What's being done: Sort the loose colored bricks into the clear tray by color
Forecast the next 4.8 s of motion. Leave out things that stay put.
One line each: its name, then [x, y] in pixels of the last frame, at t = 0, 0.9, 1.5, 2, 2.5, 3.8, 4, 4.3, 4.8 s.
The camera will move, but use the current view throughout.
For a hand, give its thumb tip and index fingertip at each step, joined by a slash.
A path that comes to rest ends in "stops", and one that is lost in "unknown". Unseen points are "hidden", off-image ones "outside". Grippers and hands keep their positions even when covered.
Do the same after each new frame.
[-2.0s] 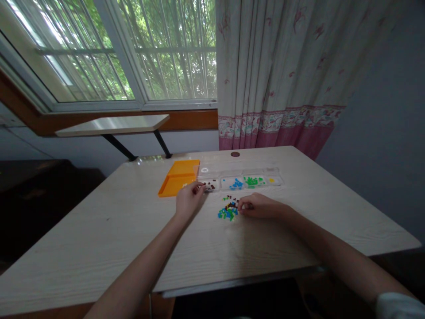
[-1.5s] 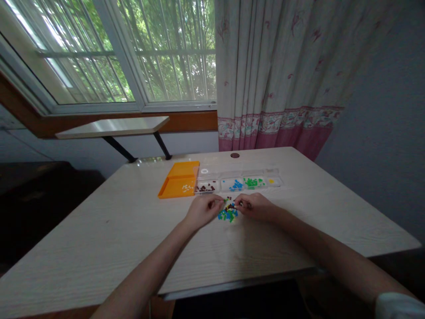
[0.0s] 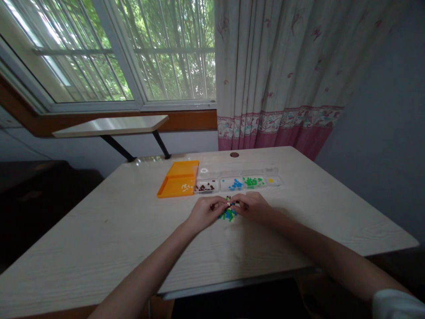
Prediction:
small white brick: [228, 204] [215, 191] [216, 191] [209, 186] [188, 184] hidden hidden hidden hidden
small brown brick: hidden hidden hidden hidden hidden hidden hidden [229, 205] [221, 195]
left hand: [226, 205]/[227, 205] [213, 193]/[214, 192] [214, 193]/[215, 191] [208, 190]/[208, 189] [186, 184]/[185, 185] [225, 208]/[226, 207] [226, 208]/[226, 204] [226, 208]/[228, 204] [218, 199]/[219, 195]
right hand: [233, 207]/[231, 203] [237, 207]/[231, 205] [234, 208]/[234, 206] [236, 205]/[235, 206] [236, 203]/[236, 204] [229, 204]/[231, 207] [231, 202]/[231, 207] [231, 202]/[231, 207] [238, 200]/[238, 201]

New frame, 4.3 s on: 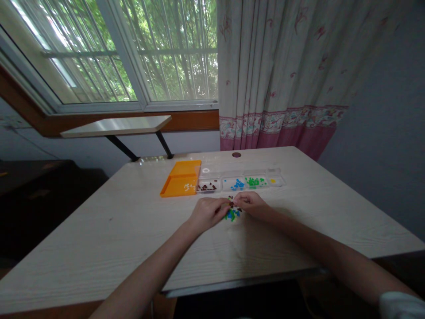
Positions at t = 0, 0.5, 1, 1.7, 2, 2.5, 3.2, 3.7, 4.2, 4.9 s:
small brown brick: [231, 205] [223, 194] [218, 189] [215, 186] [206, 181] hidden hidden hidden hidden hidden
small brown brick: hidden hidden hidden hidden hidden hidden [232, 203] [225, 197] [215, 187] [211, 185]
left hand: [228, 207]/[230, 204] [220, 199]/[222, 194] [214, 193]/[215, 189] [212, 191]/[212, 187] [204, 184]/[203, 182] [226, 204]/[227, 202] [228, 205]/[230, 203] [223, 200]/[224, 198] [213, 191]/[213, 187] [209, 188]/[209, 185]
right hand: [233, 202]/[233, 207] [240, 199]/[241, 201] [241, 204]/[238, 203] [241, 203]/[238, 203] [241, 201]/[237, 201] [238, 203]/[236, 200] [234, 205]/[234, 203] [239, 208]/[237, 207] [244, 215]/[240, 215] [245, 216]/[240, 217]

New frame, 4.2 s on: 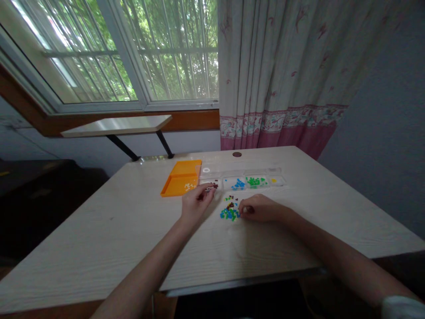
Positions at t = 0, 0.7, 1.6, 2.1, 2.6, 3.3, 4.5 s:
small blue brick: hidden hidden [233, 208] [233, 203] [243, 188] [244, 185] hidden
left hand: [213, 190]/[213, 187] [210, 188]/[210, 185] [231, 212]/[232, 210] [229, 206]/[230, 203] [222, 201]/[224, 202] stops
right hand: [245, 215]/[241, 215] [245, 216]/[241, 216] [237, 209]/[236, 207] [236, 206]/[234, 203] [245, 189]/[244, 189] [246, 187]/[246, 186] [239, 195]/[238, 195]

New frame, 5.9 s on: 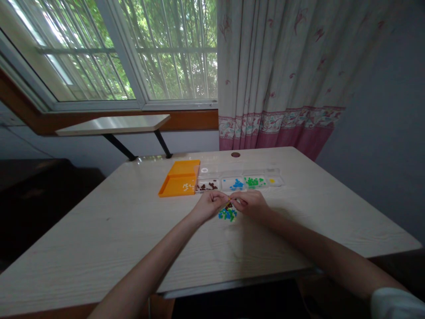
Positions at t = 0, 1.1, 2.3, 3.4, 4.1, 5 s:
tiny pale brick: [229, 198] [229, 198] [244, 189] [274, 175] hidden hidden
left hand: [231, 199]/[230, 202] [231, 201]/[229, 202] [221, 215]/[222, 215] [213, 209]/[218, 210] [217, 211]/[227, 207] [227, 208]/[229, 206]
right hand: [232, 200]/[230, 199] [232, 202]/[230, 200] [245, 190]/[245, 191] [276, 175]/[275, 175] [239, 205]/[234, 205] [232, 207]/[232, 203]

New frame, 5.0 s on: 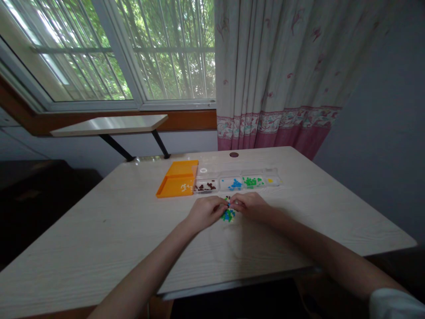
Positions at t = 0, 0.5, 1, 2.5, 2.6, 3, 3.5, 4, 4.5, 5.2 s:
small light blue brick: [229, 204] [228, 204] [228, 203] [239, 179] [239, 179] hidden hidden hidden hidden hidden
small white brick: hidden hidden hidden hidden hidden [228, 204] [228, 200] [221, 196] [214, 191] [198, 183]
left hand: [225, 208]/[227, 207] [226, 207]/[227, 205] [225, 205]/[226, 202] [227, 204]/[227, 205] [226, 203]/[227, 205] [225, 201]/[226, 203] [225, 202]/[227, 200] [220, 198]/[221, 197] [211, 192]/[212, 191] [197, 184]/[197, 184]
right hand: [231, 207]/[230, 203] [231, 205]/[229, 203] [231, 204]/[229, 202] [241, 180]/[241, 178] [241, 181]/[240, 179] [229, 206]/[228, 202] [230, 202]/[230, 201] [234, 204]/[232, 202] [242, 210]/[238, 210] [240, 213]/[235, 212]

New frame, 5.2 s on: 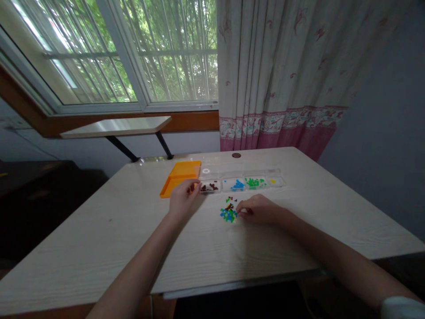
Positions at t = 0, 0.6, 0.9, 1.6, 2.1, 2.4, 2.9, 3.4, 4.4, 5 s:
small white brick: [201, 183] [190, 184] hidden hidden hidden hidden hidden hidden hidden hidden
small blue brick: hidden hidden hidden [234, 210] [233, 208] [232, 207] [237, 197] [239, 192] [243, 185] hidden
left hand: [200, 185]/[200, 185] [189, 185]/[189, 184] [210, 196]/[212, 193] [231, 210]/[232, 213] [232, 210]/[232, 210] [231, 206]/[230, 206] [223, 199]/[227, 199] [224, 203]/[230, 200] [224, 202]/[227, 203] [230, 196]/[228, 198]
right hand: [242, 214]/[238, 213] [242, 213]/[235, 213] [243, 213]/[236, 211] [236, 209]/[235, 207] [234, 211]/[235, 206] [235, 208]/[234, 207] [239, 198]/[239, 198] [241, 194]/[241, 194] [243, 186]/[243, 185] [231, 199]/[231, 197]

